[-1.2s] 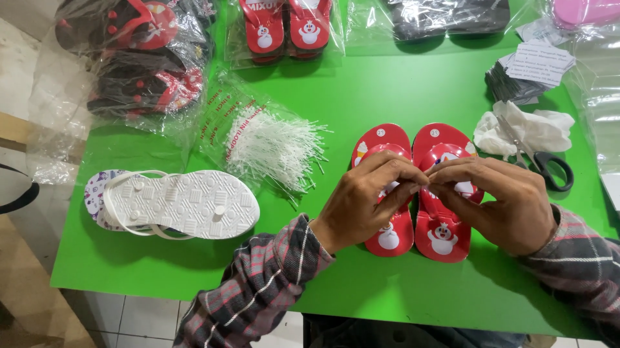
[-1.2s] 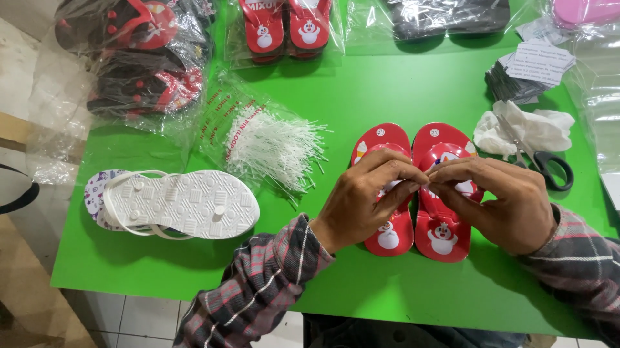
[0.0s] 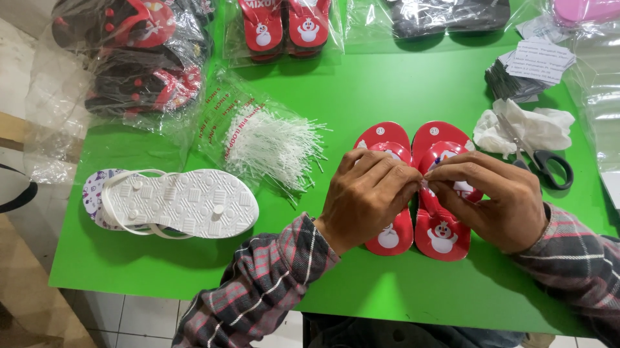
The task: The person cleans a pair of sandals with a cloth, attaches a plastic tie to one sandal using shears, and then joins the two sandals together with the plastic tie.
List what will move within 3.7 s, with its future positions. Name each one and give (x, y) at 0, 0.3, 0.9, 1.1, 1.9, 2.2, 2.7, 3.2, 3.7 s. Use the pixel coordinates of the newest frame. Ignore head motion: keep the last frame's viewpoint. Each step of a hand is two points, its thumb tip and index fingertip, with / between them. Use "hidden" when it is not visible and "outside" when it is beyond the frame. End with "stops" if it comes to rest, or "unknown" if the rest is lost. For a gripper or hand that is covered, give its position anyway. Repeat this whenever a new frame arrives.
left hand: (421, 178)/(415, 178) (418, 177)/(414, 178) (413, 175)/(410, 179) (414, 176)/(411, 179) (408, 180)/(409, 183) (411, 182)/(408, 185) (409, 181)/(407, 187) (411, 183)/(409, 186) (417, 179)/(414, 178)
right hand: (432, 186)/(430, 177) (431, 188)/(428, 176) (431, 188)/(431, 176) (431, 187)/(429, 177) (426, 190)/(428, 182) (422, 195)/(423, 183) stops

